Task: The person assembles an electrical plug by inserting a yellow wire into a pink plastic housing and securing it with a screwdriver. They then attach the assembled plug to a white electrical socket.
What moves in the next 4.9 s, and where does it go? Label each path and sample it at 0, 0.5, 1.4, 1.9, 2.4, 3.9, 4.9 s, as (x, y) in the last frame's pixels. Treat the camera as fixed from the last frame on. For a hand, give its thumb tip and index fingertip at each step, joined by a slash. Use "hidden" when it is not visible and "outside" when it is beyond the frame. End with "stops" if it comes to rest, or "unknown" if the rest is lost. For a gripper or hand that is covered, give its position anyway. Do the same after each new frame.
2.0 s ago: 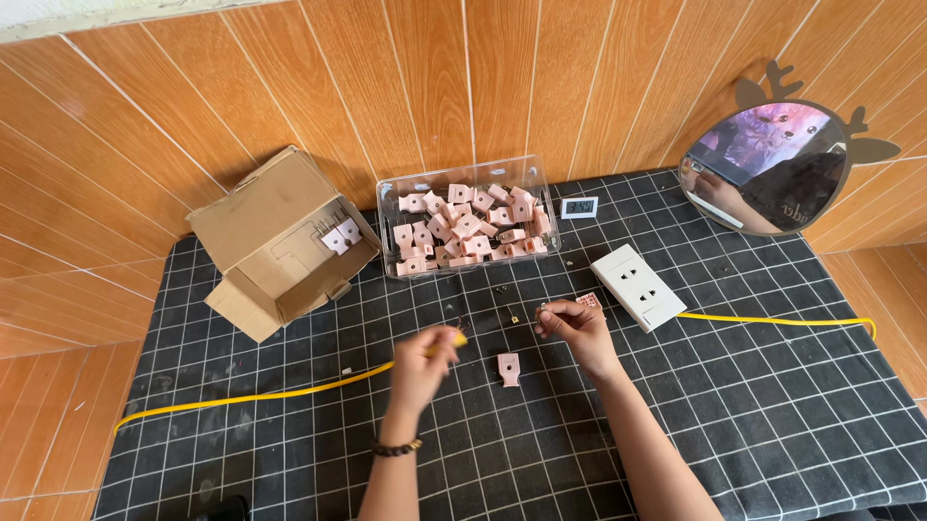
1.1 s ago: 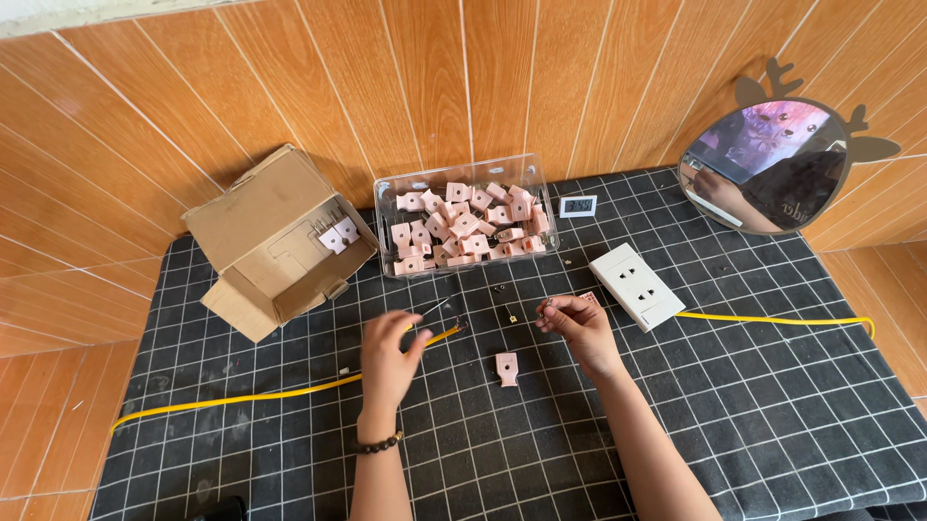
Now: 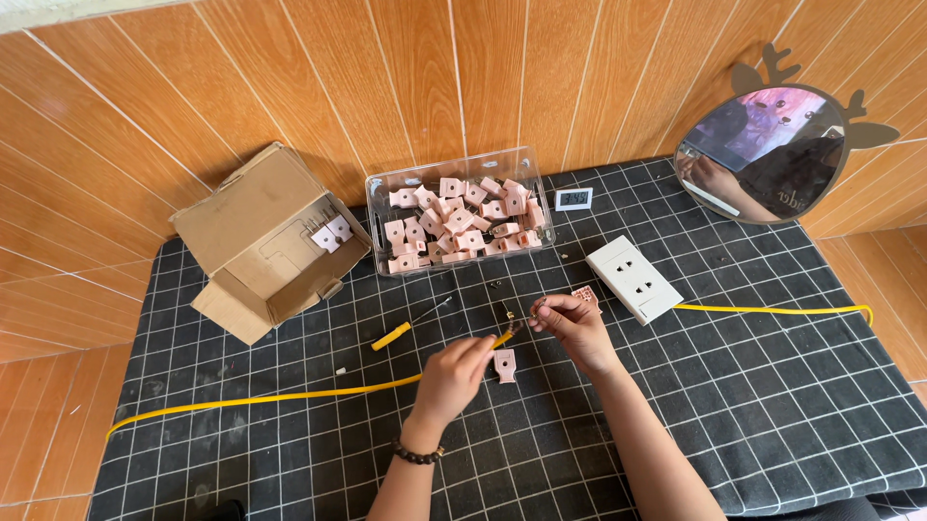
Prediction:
yellow and blue screwdriver: (408, 326) (408, 326) (408, 326) (408, 326) (418, 318) (464, 340) (465, 339)
left hand: (485, 357)/(495, 341) (493, 360)/(506, 344) (495, 363)/(511, 347) (476, 343)/(479, 333) (410, 329)/(414, 310) (467, 343)/(471, 336) (467, 342)/(471, 336)

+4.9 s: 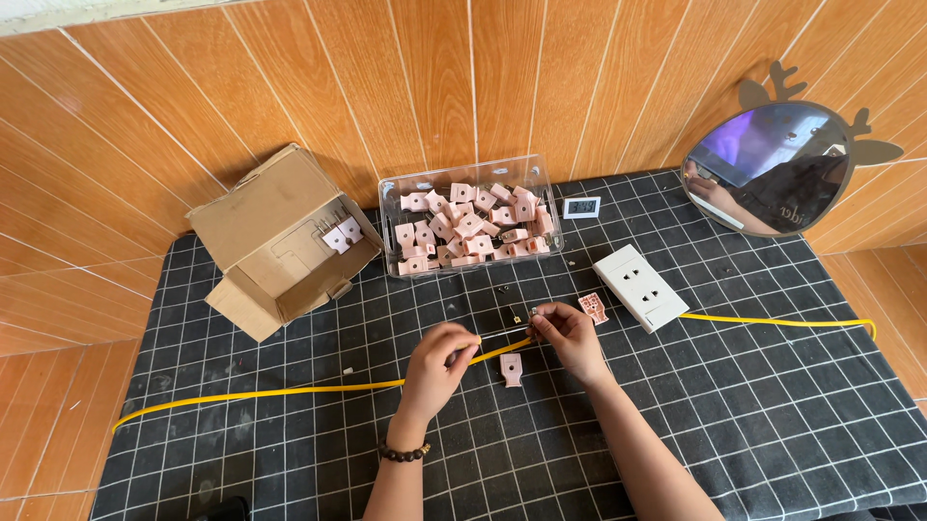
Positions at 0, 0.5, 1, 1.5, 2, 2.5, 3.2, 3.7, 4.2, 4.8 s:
yellow and blue screwdriver: (477, 340) (477, 342) (475, 345) (487, 366) (484, 365) (485, 367) (487, 369) stops
metal plug prong: (533, 318) (533, 319) (536, 315) (537, 314) (519, 295) (522, 299) (525, 298) stops
metal plug prong: (516, 317) (516, 317) (516, 317) (516, 317) (522, 319) (528, 321) (555, 299) (550, 304) (543, 311) (538, 313)
left hand: (474, 346)/(478, 340) (474, 345)/(483, 339) (474, 353)/(476, 340) (487, 361)/(495, 350) (488, 354)/(494, 346) (489, 359)/(495, 350) (490, 359)/(498, 351) (492, 365)/(503, 352) stops
right hand: (531, 318)/(529, 314) (531, 319)/(529, 315) (537, 313)/(534, 309) (546, 311)/(537, 307) (503, 343)/(499, 315) (525, 334)/(531, 319) (556, 306)/(542, 300) (554, 307)/(548, 302) (544, 312)/(543, 304) (539, 318)/(538, 310)

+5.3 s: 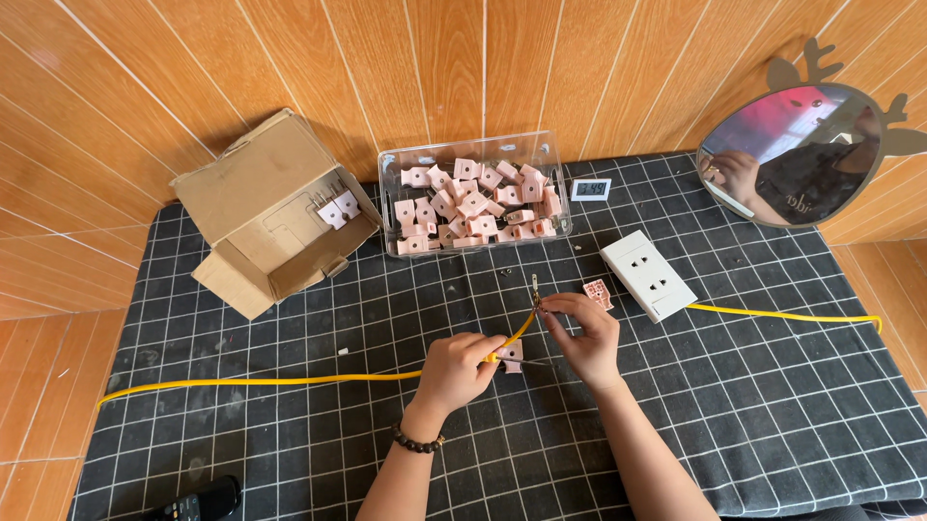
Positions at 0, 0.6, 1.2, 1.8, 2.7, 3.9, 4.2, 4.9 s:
yellow and blue screwdriver: (492, 357) (492, 358) (491, 356) (484, 349) (485, 344) (473, 326) stops
yellow electrical cable: (329, 379) (329, 378) (330, 377) (326, 373) (325, 369) (323, 359) stops
left hand: (498, 356)/(506, 343) (499, 356)/(505, 342) (496, 354)/(504, 342) (488, 347)/(495, 335) (486, 347)/(493, 331) (476, 330)/(474, 320) stops
right hand: (540, 312)/(541, 307) (538, 311)/(539, 310) (554, 298)/(554, 298) (547, 294)/(541, 296) (545, 301)/(540, 297) stops

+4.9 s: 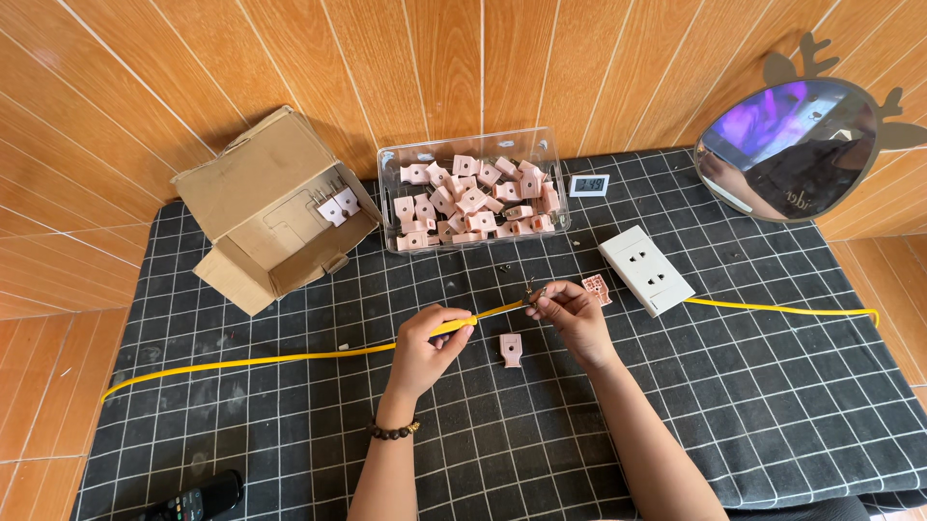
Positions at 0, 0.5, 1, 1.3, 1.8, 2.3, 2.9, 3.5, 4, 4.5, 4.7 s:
yellow and blue screwdriver: (469, 321) (466, 322) (469, 322) (470, 321) (472, 323) (475, 324) (485, 322) (446, 302) (431, 306) stops
left hand: (471, 327)/(472, 315) (466, 324)/(467, 320) (468, 325)/(469, 321) (471, 328)/(477, 319) (465, 322)/(472, 318) (482, 332)/(483, 321) (478, 328)/(492, 320) (447, 309)/(450, 300) (484, 325)/(486, 312) (499, 336)/(504, 326) (498, 333)/(503, 322)
right hand: (540, 298)/(542, 294) (541, 297)/(541, 292) (538, 298)/(540, 293) (538, 297)/(540, 291) (535, 298)/(538, 292) (539, 297)/(540, 291) (536, 298)/(537, 292) (542, 293)/(541, 286) (540, 300)/(536, 289) (558, 289)/(554, 280) (557, 290)/(550, 281)

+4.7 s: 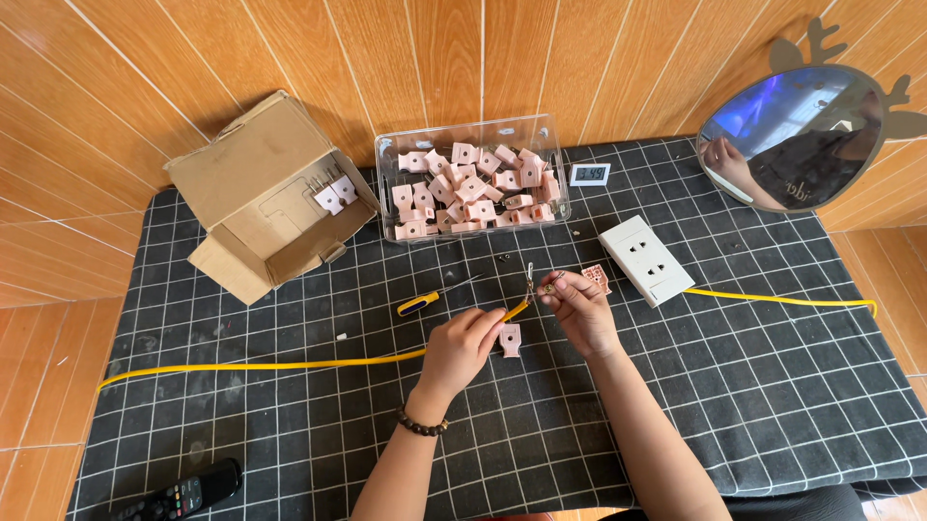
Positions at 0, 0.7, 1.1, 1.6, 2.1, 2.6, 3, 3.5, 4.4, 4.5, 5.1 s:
yellow and blue screwdriver: (435, 297) (433, 296) (470, 305) (477, 310) (480, 312) (479, 315) (477, 317) (438, 298) stops
yellow electrical cable: (322, 363) (300, 367) (300, 367) (300, 367) (300, 367) (300, 367) (300, 367) (300, 367) (320, 364) stops
metal plug prong: (529, 275) (488, 302) (488, 302) (488, 302) (488, 302) (488, 302) (488, 302) (488, 302) (518, 285) stops
metal plug prong: (546, 288) (547, 286) (545, 288) (545, 290) (545, 288) (544, 289) (544, 288) (543, 290) (529, 298) (528, 299) (522, 301)
left hand: (499, 326)/(504, 315) (426, 307)/(430, 290) (470, 310)/(470, 295) (476, 317)/(479, 304) (477, 316)/(483, 306) (468, 313)/(475, 313) (467, 312)/(473, 316) (437, 303)/(435, 292) (503, 328)/(506, 320) (506, 326)/(507, 316) (502, 323)/(503, 311)
right hand: (558, 282)/(551, 273) (557, 281)/(551, 271) (554, 283)/(547, 272) (551, 286)/(546, 276) (545, 287)/(543, 281) (543, 289)/(541, 284) (542, 289)/(541, 283) (543, 287)/(542, 280) (531, 296)/(529, 290) (528, 300)/(528, 292) (524, 303)/(523, 294)

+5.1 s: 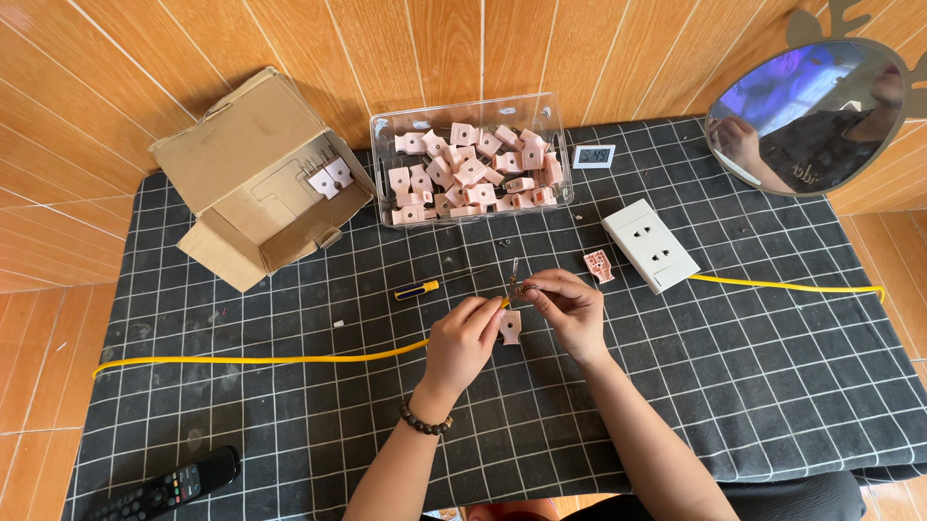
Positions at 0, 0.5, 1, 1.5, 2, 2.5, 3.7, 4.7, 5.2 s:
yellow and blue screwdriver: (435, 285) (435, 285) (435, 285) (435, 285) (435, 285) (447, 283) (461, 297) (468, 302) (467, 304)
yellow electrical cable: (311, 359) (311, 359) (310, 358) (310, 355) (310, 346) (314, 338) stops
left hand: (501, 312)/(502, 300) (500, 312)/(501, 299) (500, 310)/(503, 300) (497, 311)/(500, 299) (458, 292)/(457, 278) (439, 286)/(435, 273) (460, 299)/(464, 294) stops
right hand: (524, 291)/(523, 283) (516, 300)/(520, 289) (520, 291)/(522, 289) (523, 292)/(523, 289) (533, 288)/(527, 278) (541, 278)/(534, 266) (531, 287)/(532, 277) stops

